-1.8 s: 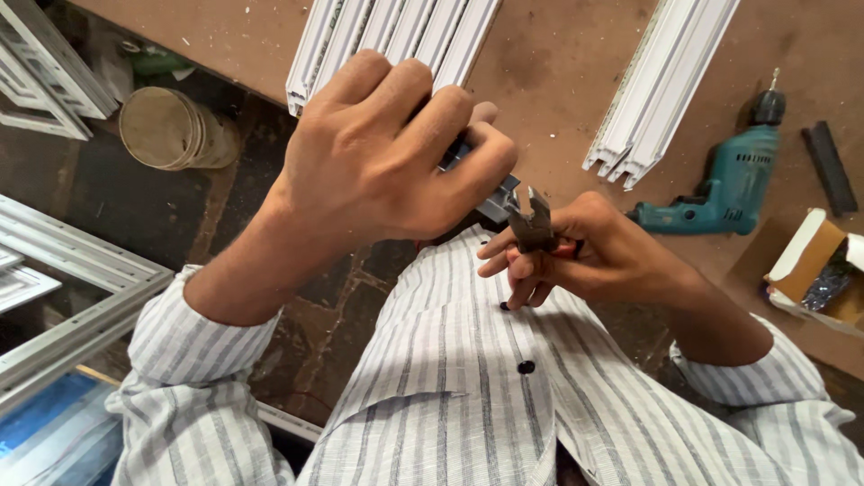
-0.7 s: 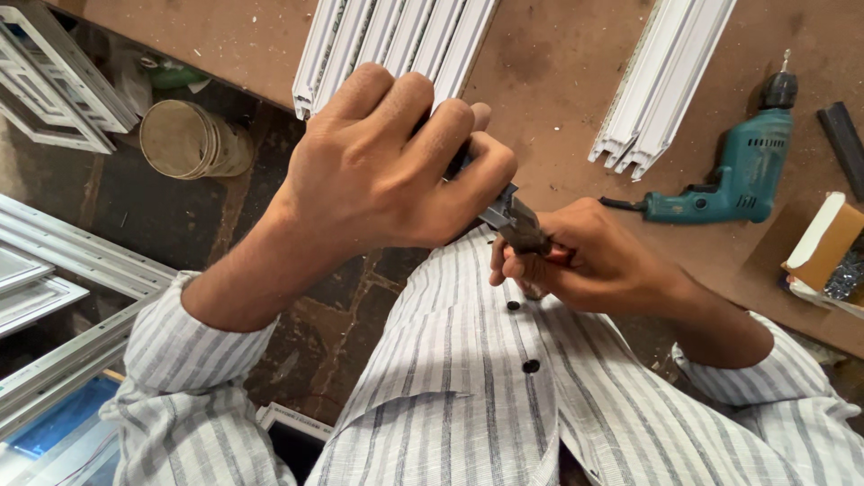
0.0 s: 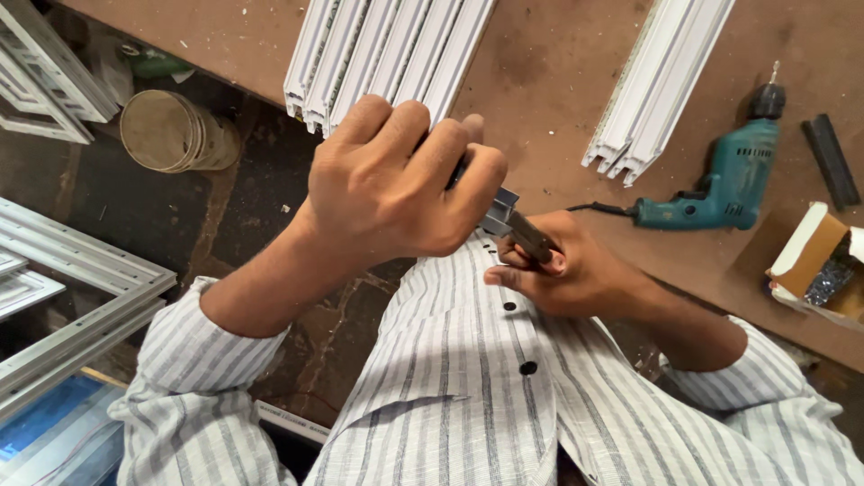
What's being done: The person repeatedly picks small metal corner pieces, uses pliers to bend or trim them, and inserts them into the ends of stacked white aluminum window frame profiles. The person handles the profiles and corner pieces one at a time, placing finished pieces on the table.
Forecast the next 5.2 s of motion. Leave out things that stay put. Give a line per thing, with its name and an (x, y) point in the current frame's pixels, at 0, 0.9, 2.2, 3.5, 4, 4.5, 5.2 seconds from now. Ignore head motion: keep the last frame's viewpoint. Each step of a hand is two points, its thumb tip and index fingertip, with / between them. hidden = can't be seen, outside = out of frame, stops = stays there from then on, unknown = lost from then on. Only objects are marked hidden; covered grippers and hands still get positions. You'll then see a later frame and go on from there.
grey metal channel piece: (475, 189) (364, 114) (299, 44) hidden hidden hidden outside
red-handled pliers: (536, 246) (697, 80) (605, 151) outside stops
left hand: (466, 128)/(451, 160) (379, 64)/(370, 102) (264, 2)/(291, 49) unknown
right hand: (486, 283)/(538, 271) (666, 55)/(675, 69) (574, 145)/(556, 168) (793, 190)/(817, 181) (711, 204)/(719, 192) outside unknown

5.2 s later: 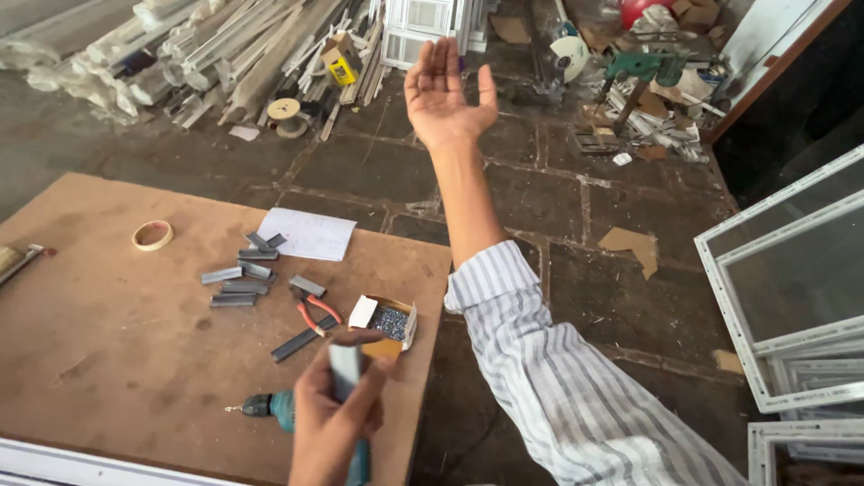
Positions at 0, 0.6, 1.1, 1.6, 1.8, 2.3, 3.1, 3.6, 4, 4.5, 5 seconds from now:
grey metal channel piece: (347, 374) (301, 376) (491, 328) (270, 447) outside outside outside outside outside outside outside
left hand: (385, 366)/(379, 342) (339, 355)/(324, 323) (523, 334)/(483, 261) (312, 431)/(280, 389) (288, 477)/(258, 448) outside outside outside outside outside outside
right hand: (486, 70)/(452, 45) (541, 30)/(509, 4) unknown

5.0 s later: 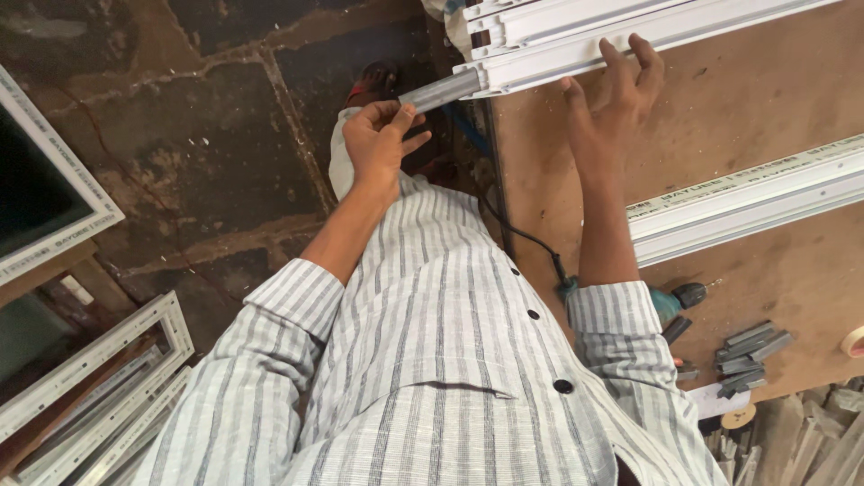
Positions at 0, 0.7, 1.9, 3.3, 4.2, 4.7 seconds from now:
grey metal channel piece: (440, 93) (434, 86) (435, 84) (424, 77) (420, 72) (427, 72)
left hand: (411, 104)/(412, 108) (407, 97)/(402, 104) (415, 87)/(404, 106) (427, 73)/(389, 89) (426, 70)/(390, 67) (440, 72)/(415, 73)
right hand: (565, 78)/(601, 37) (544, 79)/(552, 45) (539, 65)/(545, 47) (535, 60)/(543, 42) stops

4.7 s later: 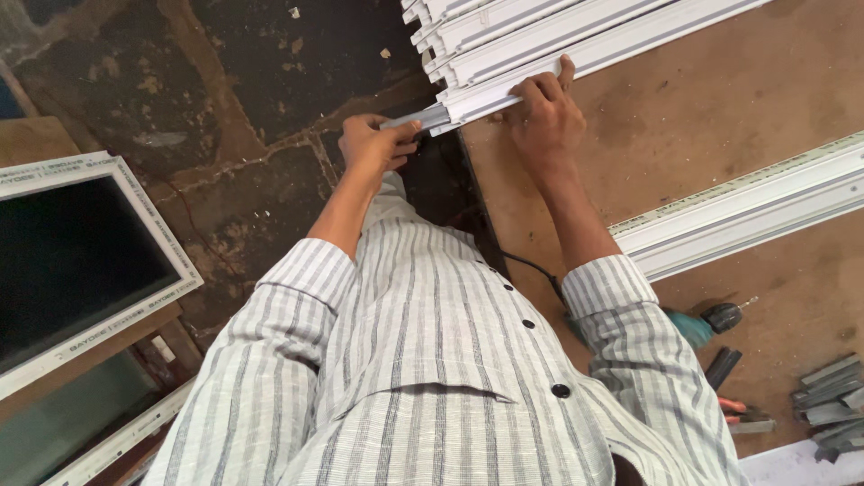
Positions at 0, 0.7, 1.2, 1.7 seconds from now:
left hand: (423, 118)/(406, 123) (450, 90)/(454, 87) (453, 115)/(438, 100) (445, 123)/(448, 107)

